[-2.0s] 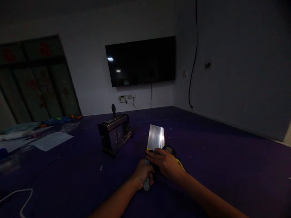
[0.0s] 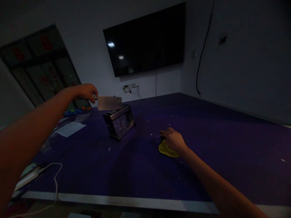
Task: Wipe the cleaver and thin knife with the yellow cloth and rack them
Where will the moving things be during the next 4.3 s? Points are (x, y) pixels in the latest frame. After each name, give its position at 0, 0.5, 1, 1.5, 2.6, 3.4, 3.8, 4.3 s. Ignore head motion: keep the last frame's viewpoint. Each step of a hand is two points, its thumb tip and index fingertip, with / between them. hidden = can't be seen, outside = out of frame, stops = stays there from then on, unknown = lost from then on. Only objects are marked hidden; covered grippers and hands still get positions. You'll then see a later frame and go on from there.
steel cleaver with pale handle: (105, 102) (105, 103) (103, 103) (103, 103) (108, 98) (119, 101) (123, 107) (123, 100)
left hand: (92, 103)/(97, 99) (91, 103)/(96, 100) (89, 102)/(94, 100) (88, 101)/(93, 100) (98, 91)/(101, 88) (118, 94)/(119, 97) (124, 102)/(125, 106) (126, 105)/(125, 109)

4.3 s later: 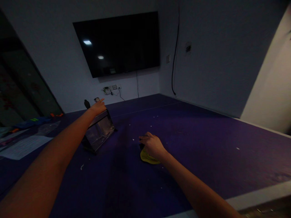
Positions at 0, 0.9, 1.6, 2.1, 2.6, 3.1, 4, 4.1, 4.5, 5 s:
steel cleaver with pale handle: (99, 104) (101, 109) stops
thin knife with black handle: (88, 107) hidden (78, 84) (143, 147) (143, 146) (135, 148) stops
yellow cloth with black trim: (150, 155) (150, 154) (150, 153) (149, 149) (151, 154) (146, 154) (145, 162) stops
right hand: (145, 145)/(139, 144) (147, 144)/(140, 143) (149, 141)/(141, 135) (144, 134)/(139, 139) (143, 133)/(144, 136) (148, 131)/(138, 137) (134, 149)/(135, 151) (134, 148)/(136, 151) (134, 149)/(134, 150) (136, 146)/(137, 148)

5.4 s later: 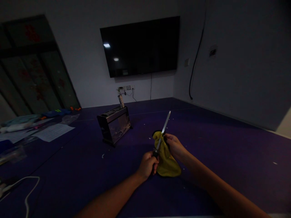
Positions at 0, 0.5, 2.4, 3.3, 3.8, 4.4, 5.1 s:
yellow cloth with black trim: (166, 157) (165, 159) hidden (166, 155) (166, 158) (167, 155) (173, 148)
right hand: (160, 139)/(160, 140) (157, 141)/(155, 144) unknown

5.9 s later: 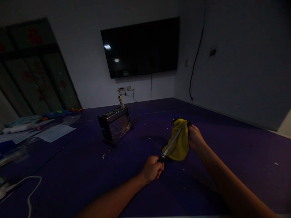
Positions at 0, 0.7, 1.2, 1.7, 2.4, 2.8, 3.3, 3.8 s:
thin knife with black handle: (167, 150) (167, 152) (166, 151) (163, 149) (148, 140) (149, 140) (148, 141) (153, 141)
yellow cloth with black trim: (178, 142) (180, 142) (180, 141) (181, 139) (163, 152) stops
left hand: (162, 168)/(163, 169) (163, 168)/(162, 170) (161, 167)/(162, 169) (159, 166)/(160, 166) (150, 154)/(150, 155) (150, 154)/(151, 155) (149, 154)/(151, 155) (152, 156)/(153, 157)
right hand: (183, 124)/(180, 125) (185, 126)/(183, 126) (185, 125)/(183, 125) (183, 125)/(181, 123) (156, 147)/(153, 150) (156, 149)/(150, 149) (155, 150)/(152, 153) (156, 149)/(153, 152)

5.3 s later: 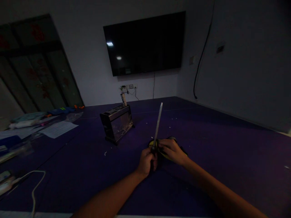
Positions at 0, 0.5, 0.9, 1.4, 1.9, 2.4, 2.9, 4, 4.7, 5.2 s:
left hand: (155, 157)/(156, 158) (160, 152)/(160, 153) (155, 148)/(157, 146) (154, 148)/(156, 144) (153, 146)/(155, 145) (154, 148)/(157, 152) (152, 147)/(157, 155) (150, 147)/(156, 156) (153, 145)/(155, 144) (151, 144)/(153, 149)
right hand: (159, 146)/(159, 152) (160, 140)/(160, 142) (159, 141)/(158, 147) (160, 145)/(157, 149) (160, 146)/(160, 151) (163, 147)/(162, 150) (163, 149)/(162, 151) (159, 147)/(156, 151) (158, 144)/(157, 150) (158, 144)/(159, 150)

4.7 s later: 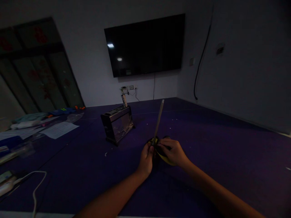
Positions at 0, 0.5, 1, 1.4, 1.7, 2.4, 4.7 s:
thin knife with black handle: (155, 136) (152, 136) (157, 137) (153, 137) (155, 138) (152, 138) (90, 104)
yellow cloth with black trim: (163, 154) (163, 154) (164, 154) (165, 155) (165, 155) (165, 155) (162, 147)
left hand: (153, 146)/(155, 145) (151, 145)/(153, 150) (154, 148)/(157, 152) (152, 146)/(154, 151) (158, 155)/(156, 155) (155, 152)/(154, 154) (84, 110)/(77, 108)
right hand: (159, 145)/(158, 150) (159, 144)/(160, 151) (162, 148)/(159, 151) (159, 145)/(161, 152) (161, 148)/(160, 152) (157, 146)/(158, 152) (165, 138)/(161, 139)

